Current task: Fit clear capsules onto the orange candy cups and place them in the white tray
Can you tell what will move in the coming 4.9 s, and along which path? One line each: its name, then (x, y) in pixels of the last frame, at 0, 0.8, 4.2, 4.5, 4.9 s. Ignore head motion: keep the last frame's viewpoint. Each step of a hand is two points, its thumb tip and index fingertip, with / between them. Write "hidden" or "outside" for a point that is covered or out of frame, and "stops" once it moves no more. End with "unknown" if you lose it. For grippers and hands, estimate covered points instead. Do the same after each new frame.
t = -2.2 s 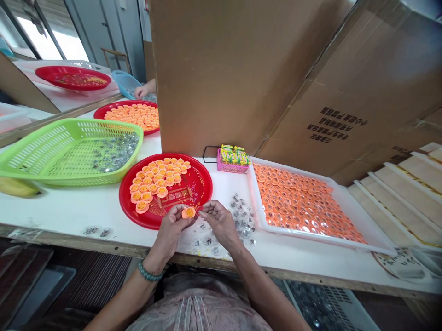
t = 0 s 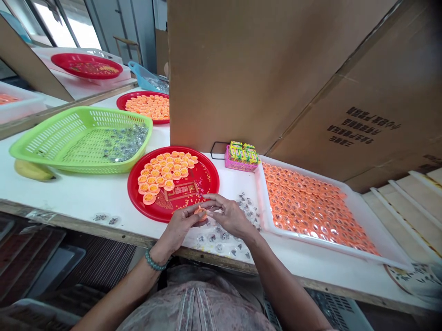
left hand: (207, 212)/(210, 206) (210, 214)/(206, 201) (240, 249)/(251, 237) (223, 249)/(235, 239) (180, 229)/(189, 220)
right hand: (207, 213)/(201, 198) (205, 221)/(210, 195) (267, 215)/(258, 215) (229, 193)/(222, 193) (183, 174)/(181, 169)

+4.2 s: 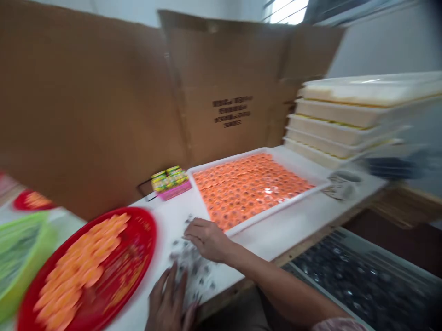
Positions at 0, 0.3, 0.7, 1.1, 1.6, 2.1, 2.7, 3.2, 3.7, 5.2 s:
orange candy cup: (103, 249) (103, 249) (101, 249) (118, 253) (79, 295) (81, 294) (79, 293) (94, 296) (97, 300) (104, 296)
clear capsule: hidden hidden hidden hidden hidden hidden hidden hidden (158, 258) (105, 294)
left hand: (190, 295)/(190, 273) (159, 321)/(164, 297) outside (61, 330)/(65, 311) (73, 296)/(77, 286) (69, 297)/(77, 286) (73, 292)/(71, 291) (90, 291)/(90, 288) (93, 295)/(94, 292) (103, 301)/(112, 277)
right hand: (185, 240)/(182, 244) (145, 243)/(138, 249) (101, 253)/(97, 249) (117, 256)/(116, 253) (83, 295)/(77, 295) (93, 295)/(84, 291) (126, 269)/(123, 268) (171, 250)/(173, 246) (156, 257)/(160, 253) (107, 296)/(111, 286)

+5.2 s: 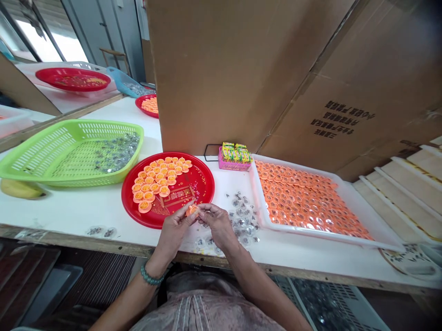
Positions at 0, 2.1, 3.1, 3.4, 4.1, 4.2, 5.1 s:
orange candy cup: (185, 168) (185, 168) (185, 168) (186, 170) (178, 197) (181, 200) (185, 208)

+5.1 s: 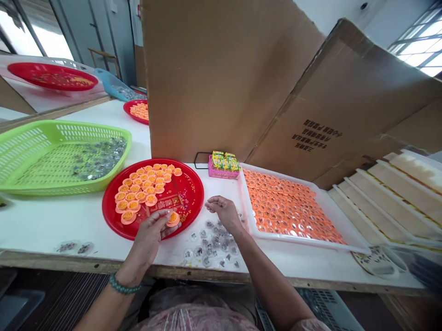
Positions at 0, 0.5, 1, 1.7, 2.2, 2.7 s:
orange candy cup: (173, 219) (170, 221) (176, 219) (182, 219) (184, 218) (182, 222)
clear capsule: (207, 204) (194, 214) (181, 217) (183, 218) (185, 217) (183, 220)
left hand: (172, 214)/(170, 212) (170, 215)/(170, 213) (173, 217)/(174, 211) (182, 222)/(182, 215) (188, 223)/(186, 213) (188, 223)/(184, 218)
right hand: (209, 203)/(207, 202) (198, 212)/(199, 207) (185, 217)/(188, 214) (185, 217)/(187, 221) (190, 221)/(192, 220) (189, 230)/(186, 215)

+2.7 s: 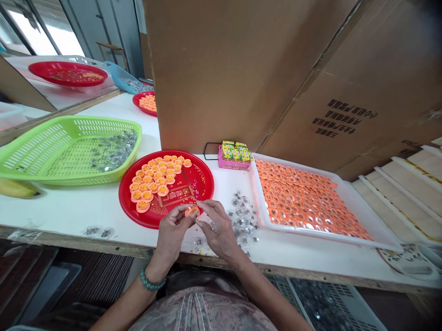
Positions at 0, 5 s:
right hand: (199, 220)/(195, 205) (264, 244)/(264, 243)

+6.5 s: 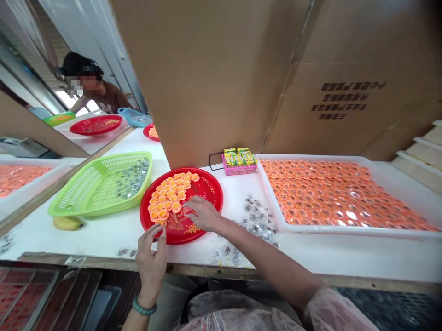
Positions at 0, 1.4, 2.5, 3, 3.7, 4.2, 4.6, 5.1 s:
orange candy cup: (177, 207) (192, 221) (196, 223) (190, 225) (198, 228) (202, 230) (210, 230) (204, 227)
clear capsule: hidden hidden hidden hidden (225, 231) (228, 227) (211, 224) (204, 225)
left hand: (164, 234)/(163, 226) (193, 215)/(193, 214) (193, 217)/(191, 215) (186, 218)/(186, 215) (192, 221)/(193, 219) (198, 223)/(198, 221) (204, 226)/(206, 222) (199, 223)/(199, 221)
right hand: (186, 214)/(183, 206) (224, 223)/(223, 222) (225, 233)/(218, 232) (206, 242)/(209, 237) (227, 236)/(223, 228) (234, 233)/(227, 227) (213, 225)/(214, 219) (205, 231)/(204, 224)

